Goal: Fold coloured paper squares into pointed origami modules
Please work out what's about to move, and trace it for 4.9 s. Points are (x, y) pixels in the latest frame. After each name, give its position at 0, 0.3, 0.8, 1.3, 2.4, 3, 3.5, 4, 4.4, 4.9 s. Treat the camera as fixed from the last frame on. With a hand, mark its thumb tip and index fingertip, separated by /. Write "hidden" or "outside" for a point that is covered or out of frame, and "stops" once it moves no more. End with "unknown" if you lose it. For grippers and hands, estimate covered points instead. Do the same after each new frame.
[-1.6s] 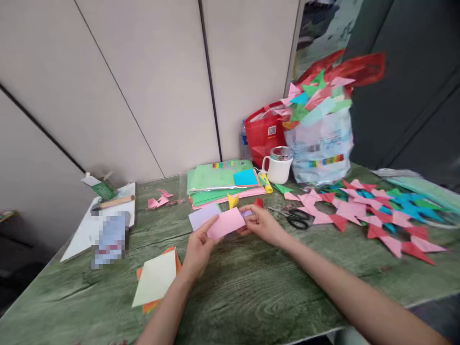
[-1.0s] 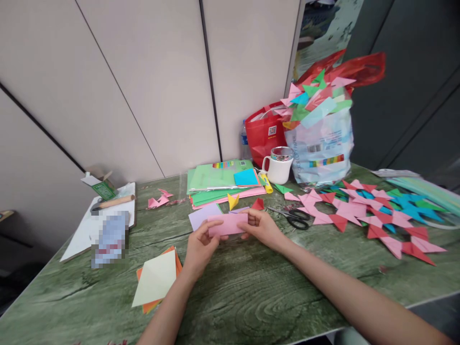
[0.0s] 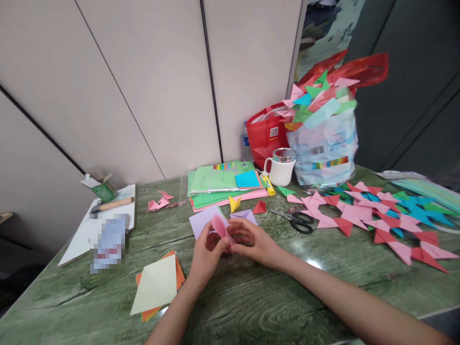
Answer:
pink paper square: (221, 228) (227, 235) (222, 236) (229, 238) (233, 246) (233, 242) (234, 241) (235, 241) (235, 242) (232, 236)
left hand: (229, 237)/(222, 220) (224, 233)/(225, 224) (219, 233)/(218, 228) (212, 228)/(231, 223) (229, 242)/(227, 232) (223, 235)/(220, 225) (224, 236)/(222, 226) (224, 235)/(225, 233) (224, 236)/(227, 235) (236, 243)/(230, 232)
right hand: (232, 251)/(228, 225) (241, 231)/(236, 218) (244, 230)/(229, 231) (236, 235)/(237, 232) (235, 243)/(232, 237) (236, 238)/(233, 231) (236, 238)/(234, 231) (237, 238)/(234, 232) (236, 233)/(237, 237) (239, 228)/(241, 233)

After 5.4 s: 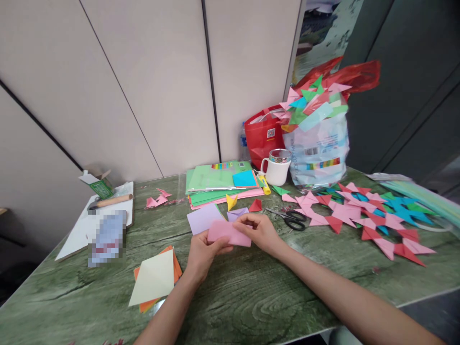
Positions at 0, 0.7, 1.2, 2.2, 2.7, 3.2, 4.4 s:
pink paper square: (229, 233) (232, 232) (233, 235) (231, 229) (231, 228) (227, 226) (221, 222)
left hand: (231, 238)/(228, 235) (227, 235)/(229, 229) (227, 239)/(228, 218) (221, 234)/(226, 220) (220, 232)/(223, 218) (218, 229)/(218, 216) (211, 227)/(215, 212)
right hand: (235, 225)/(236, 229) (236, 224)/(238, 228) (236, 227)/(237, 231) (232, 243)/(229, 223) (233, 239)/(232, 230) (236, 235)/(235, 226) (242, 222)/(243, 207)

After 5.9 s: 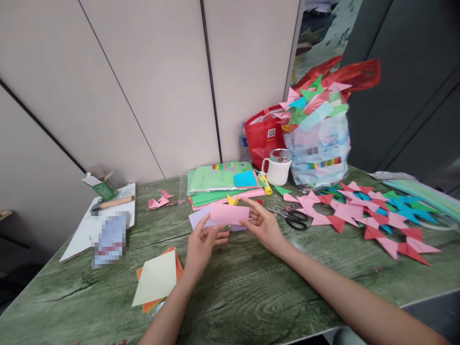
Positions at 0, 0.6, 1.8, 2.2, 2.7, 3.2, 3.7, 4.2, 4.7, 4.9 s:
pink paper square: (227, 216) (221, 227) (230, 225) (230, 220) (229, 220) (228, 224) (229, 226) (226, 226) (231, 221) (230, 223)
left hand: (218, 225)/(210, 213) (221, 229)/(208, 210) (221, 231)/(210, 209) (222, 241)/(233, 225) (231, 246)/(234, 240) (227, 236)/(213, 213) (228, 234)/(218, 225) (224, 232)/(216, 231) (228, 234)/(228, 228) (228, 234)/(229, 232)
right hand: (241, 222)/(240, 200) (233, 263)/(225, 221) (237, 229)/(232, 216) (240, 224)/(236, 211) (239, 226)/(236, 213) (231, 241)/(229, 220) (227, 248)/(227, 226) (227, 248)/(226, 226) (229, 243)/(230, 226) (228, 244)/(230, 227)

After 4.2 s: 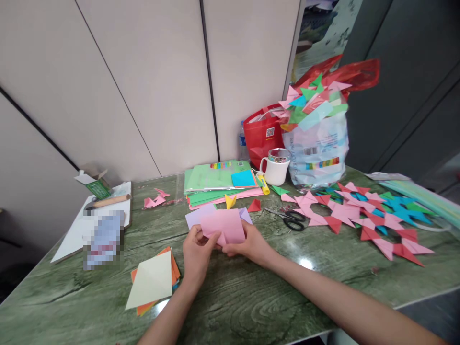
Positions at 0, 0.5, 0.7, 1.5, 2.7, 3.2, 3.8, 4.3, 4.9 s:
left hand: (220, 233)/(212, 231) (224, 235)/(225, 229) (225, 235)/(225, 233) (225, 235)/(226, 232) (225, 234)/(224, 231) (223, 234)/(222, 229) (221, 233)/(225, 234) (214, 229)/(196, 210) (214, 229)/(215, 223)
right hand: (223, 250)/(223, 226) (225, 244)/(227, 227) (225, 245)/(227, 228) (226, 243)/(227, 227) (228, 241)/(227, 225) (228, 241)/(226, 223) (227, 239)/(227, 224) (232, 231)/(237, 218) (232, 231)/(228, 232)

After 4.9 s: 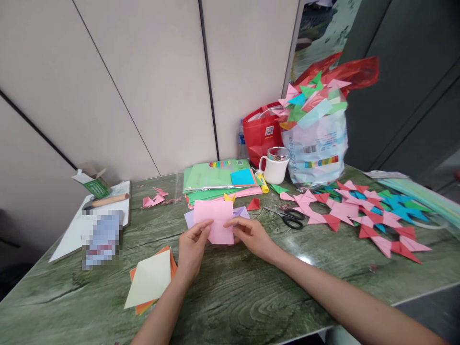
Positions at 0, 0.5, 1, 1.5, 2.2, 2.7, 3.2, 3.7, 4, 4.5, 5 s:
left hand: (213, 228)/(214, 222) (216, 232)/(213, 217) (227, 238)/(221, 219) (225, 236)/(221, 219) (228, 239)/(222, 220) (223, 236)/(218, 221) (224, 237)/(220, 223) stops
right hand: (231, 230)/(227, 231) (226, 241)/(225, 237) (228, 232)/(234, 227) (227, 232)/(228, 230) (227, 232)/(227, 229) (232, 227)/(236, 222) (230, 229)/(236, 224) (231, 227)/(230, 224) (230, 227)/(229, 224) (231, 227)/(229, 225) (228, 235)/(231, 223)

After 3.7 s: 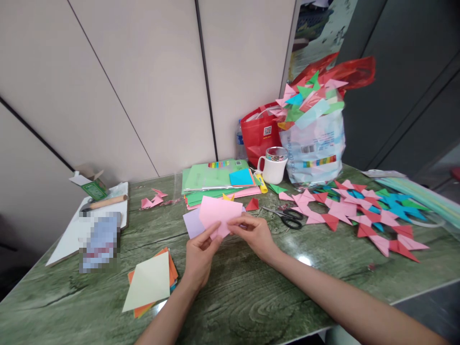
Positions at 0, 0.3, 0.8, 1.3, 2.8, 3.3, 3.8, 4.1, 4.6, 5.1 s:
pink paper square: (219, 217) (219, 217) (220, 216) (220, 217) (226, 222) (220, 230) (222, 222) stops
left hand: (223, 237)/(219, 223) (224, 238)/(219, 223) (225, 238)/(222, 225) (224, 238)/(221, 225) (216, 231)/(213, 212) (213, 230)/(211, 217) (218, 236)/(216, 214) (224, 238)/(217, 215) (222, 237)/(218, 218) (224, 239)/(218, 220)
right hand: (229, 228)/(228, 225) (229, 228)/(228, 225) (230, 228)/(227, 226) (227, 235)/(230, 223) (232, 223)/(231, 218) (223, 249)/(222, 243) (225, 236)/(230, 235) (227, 234)/(235, 227) (225, 235)/(226, 230) (225, 235)/(226, 229)

